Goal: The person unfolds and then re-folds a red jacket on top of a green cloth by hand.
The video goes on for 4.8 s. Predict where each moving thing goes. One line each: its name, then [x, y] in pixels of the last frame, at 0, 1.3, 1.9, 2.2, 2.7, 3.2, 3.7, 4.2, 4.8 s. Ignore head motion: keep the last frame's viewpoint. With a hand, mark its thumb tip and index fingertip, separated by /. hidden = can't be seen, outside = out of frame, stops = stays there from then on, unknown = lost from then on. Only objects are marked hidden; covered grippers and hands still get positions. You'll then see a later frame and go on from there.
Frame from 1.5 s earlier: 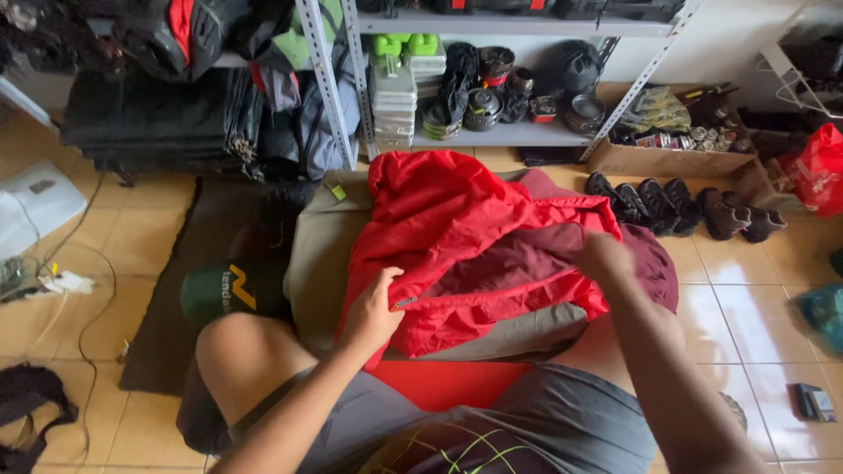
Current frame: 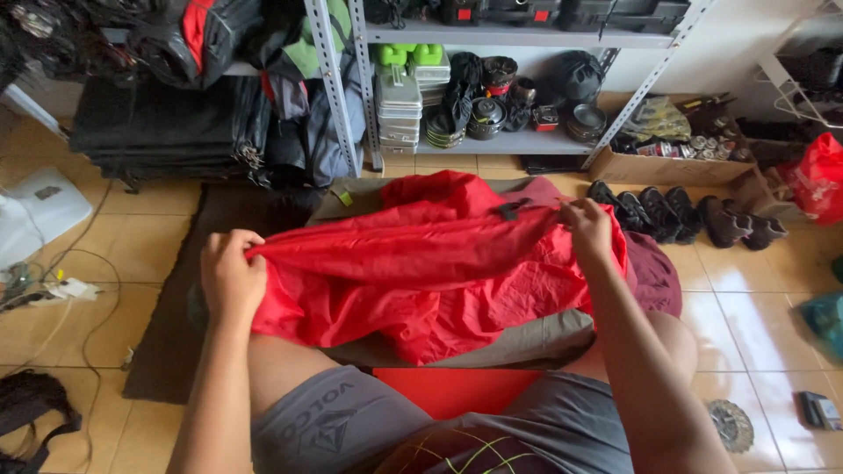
red jacket with maroon lining: [435, 270] [447, 285] [400, 288] [431, 297] [425, 310] [475, 302] [448, 284] [436, 326] [423, 296]
left hand: [264, 263]/[259, 247] [199, 362]/[188, 370] [37, 272]/[32, 289] [269, 227]/[250, 204] [478, 280]/[481, 270] [336, 242]/[344, 249] [265, 202]/[276, 203] [320, 326]/[326, 295] [239, 244]/[265, 207]
right hand: [559, 206]/[561, 206] [342, 242]/[349, 254] [555, 184]/[556, 192] [593, 233]/[588, 242] [517, 244]/[516, 247] [602, 219]/[599, 226] [644, 226]/[641, 236] [534, 326]/[517, 323] [514, 262]/[516, 264]

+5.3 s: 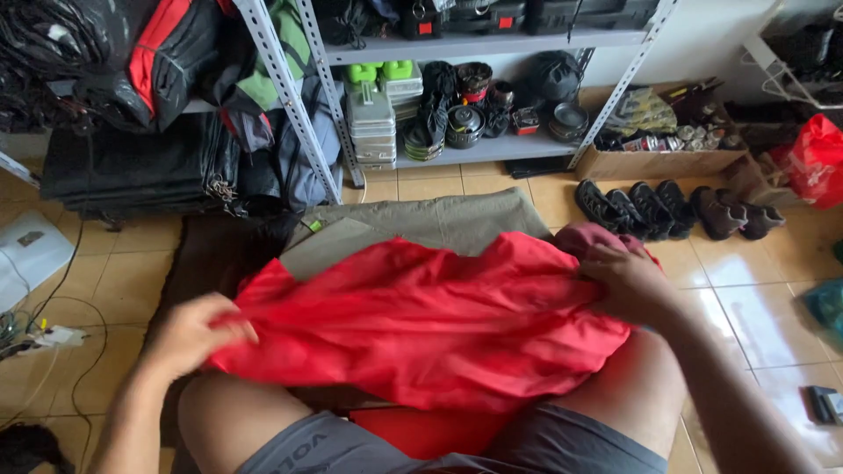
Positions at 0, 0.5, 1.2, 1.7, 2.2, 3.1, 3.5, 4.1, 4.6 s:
red jacket with maroon lining: [428, 323] [396, 147] [401, 265] [395, 268] [474, 165] [404, 279] [442, 217] [387, 268] [382, 280]
left hand: [247, 334]/[240, 316] [112, 103]/[119, 86] [230, 338]/[229, 305] [386, 301]/[386, 268] [304, 189]/[316, 187] [364, 337]/[391, 295] [326, 217]/[335, 203] [417, 296]/[424, 273] [528, 308]/[538, 309]
right hand: [585, 307]/[573, 282] [678, 143]/[691, 110] [557, 265]/[538, 235] [539, 255]/[535, 233] [671, 153]/[672, 145] [580, 330]/[559, 304] [714, 171]/[717, 179] [506, 344]/[523, 305] [554, 320]/[570, 337]

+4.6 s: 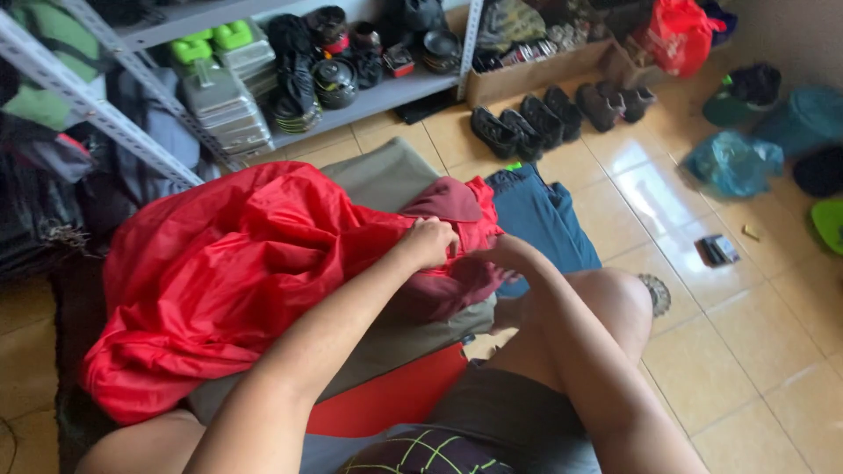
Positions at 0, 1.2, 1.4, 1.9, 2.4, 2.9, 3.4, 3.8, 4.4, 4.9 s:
red jacket with maroon lining: [290, 270] [291, 269] [292, 270] [298, 264] [303, 266] [294, 233] [295, 232] [281, 239] [274, 244] [296, 243]
left hand: [445, 250]/[455, 248] [453, 203]/[447, 188] [415, 154]/[409, 143] [332, 344]/[337, 276] [226, 315]/[246, 296] [266, 238]/[240, 192] [288, 254]/[289, 246] [387, 222]/[389, 212] [402, 209]/[405, 201] [298, 272]/[283, 243]
right hand: [470, 254]/[490, 264] [483, 281]/[467, 213] [489, 283]/[465, 265] [455, 317]/[441, 240] [541, 227]/[535, 231] [505, 155]/[521, 91] [480, 195]/[481, 200] [455, 208]/[462, 195] [434, 180]/[455, 144] [503, 167]/[509, 137]

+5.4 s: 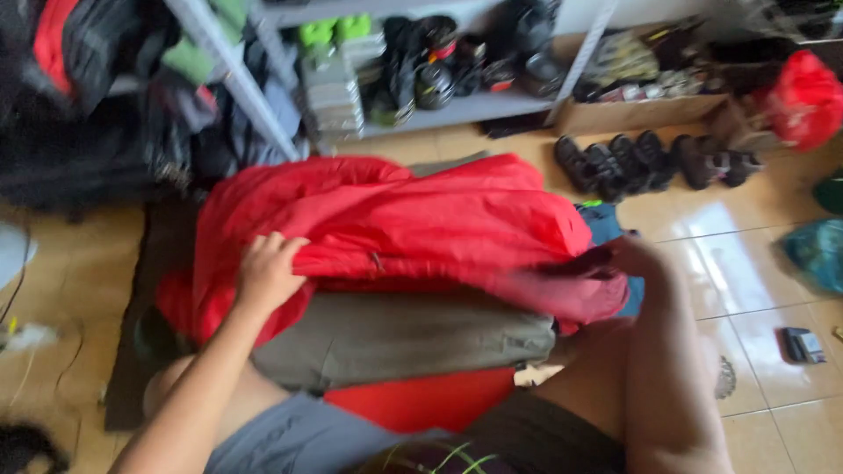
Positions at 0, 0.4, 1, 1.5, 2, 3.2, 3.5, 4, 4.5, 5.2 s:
red jacket with maroon lining: [389, 237] [379, 249] [375, 250] [367, 250] [385, 239] [389, 241] [389, 235] [393, 240] [392, 236] [382, 238]
left hand: [301, 273]/[306, 239] [354, 306]/[358, 289] [368, 299]/[377, 282] [389, 282]/[390, 274] [282, 208]/[289, 199] [449, 276]/[452, 270] [447, 274]/[451, 268] [474, 286]/[474, 279] [458, 293]/[468, 270] [453, 281]/[458, 274]
right hand: [613, 264]/[603, 258] [622, 245]/[622, 237] [396, 304]/[406, 296] [423, 279]/[429, 280] [610, 244]/[608, 248] [528, 252]/[530, 251] [555, 233]/[564, 234] [462, 296]/[476, 284] [462, 294]/[469, 288] [448, 299]/[470, 298]

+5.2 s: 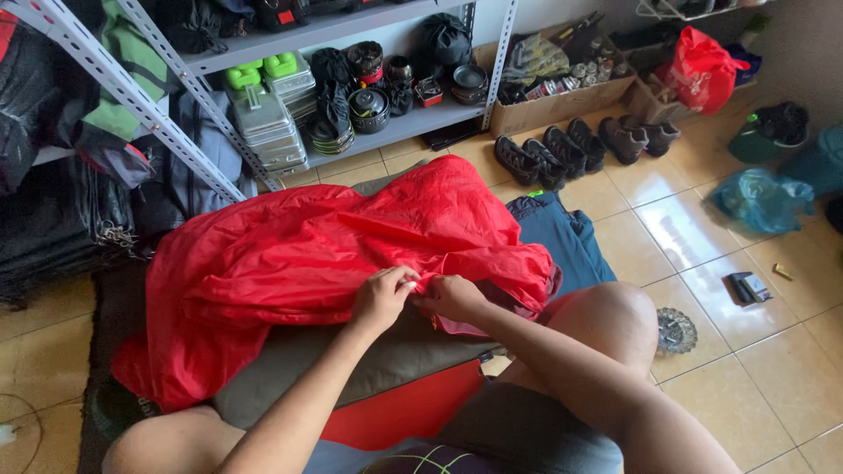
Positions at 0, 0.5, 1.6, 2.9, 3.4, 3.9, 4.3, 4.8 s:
red jacket with maroon lining: [336, 257] [333, 262] [355, 247] [329, 262] [330, 256] [337, 257] [344, 270] [325, 262]
left hand: [413, 285]/[416, 277] [400, 276]/[410, 273] [260, 222]/[271, 215] [457, 249]/[452, 249] [466, 247]/[454, 245] [391, 267]/[392, 257] [279, 352]/[253, 308] [237, 340]/[214, 328]
right hand: [412, 304]/[435, 300] [437, 281]/[440, 281] [507, 239]/[502, 245] [479, 241]/[473, 216] [481, 240]/[478, 225] [548, 219]/[542, 208] [479, 301]/[470, 260] [496, 221]/[503, 215]

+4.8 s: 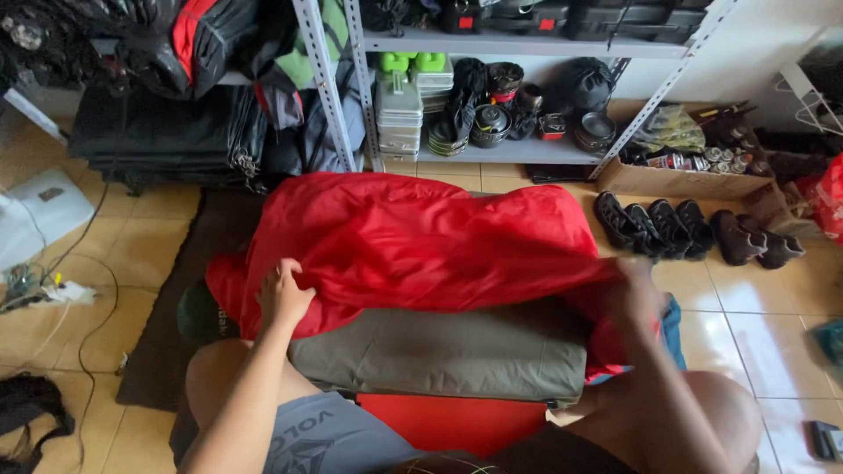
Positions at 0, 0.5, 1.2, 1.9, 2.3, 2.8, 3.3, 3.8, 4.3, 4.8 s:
red jacket with maroon lining: [421, 250] [429, 253] [439, 287] [434, 179] [408, 254] [397, 273] [392, 264] [393, 245] [401, 239] [397, 248]
left hand: [316, 290]/[301, 271] [268, 263]/[280, 252] [257, 355]/[259, 349] [134, 214]/[157, 202] [117, 294]/[146, 296] [229, 313]/[224, 313] [236, 308]/[242, 300] [241, 305]/[244, 296] [224, 303]/[220, 297] [231, 311]/[236, 304]
right hand: [603, 271]/[609, 268] [672, 310]/[648, 281] [686, 314]/[667, 308] [745, 259]/[748, 249] [683, 300]/[675, 305] [555, 360]/[561, 335] [566, 309]/[573, 284] [575, 249]/[574, 231] [607, 281]/[623, 283] [551, 295]/[552, 288]

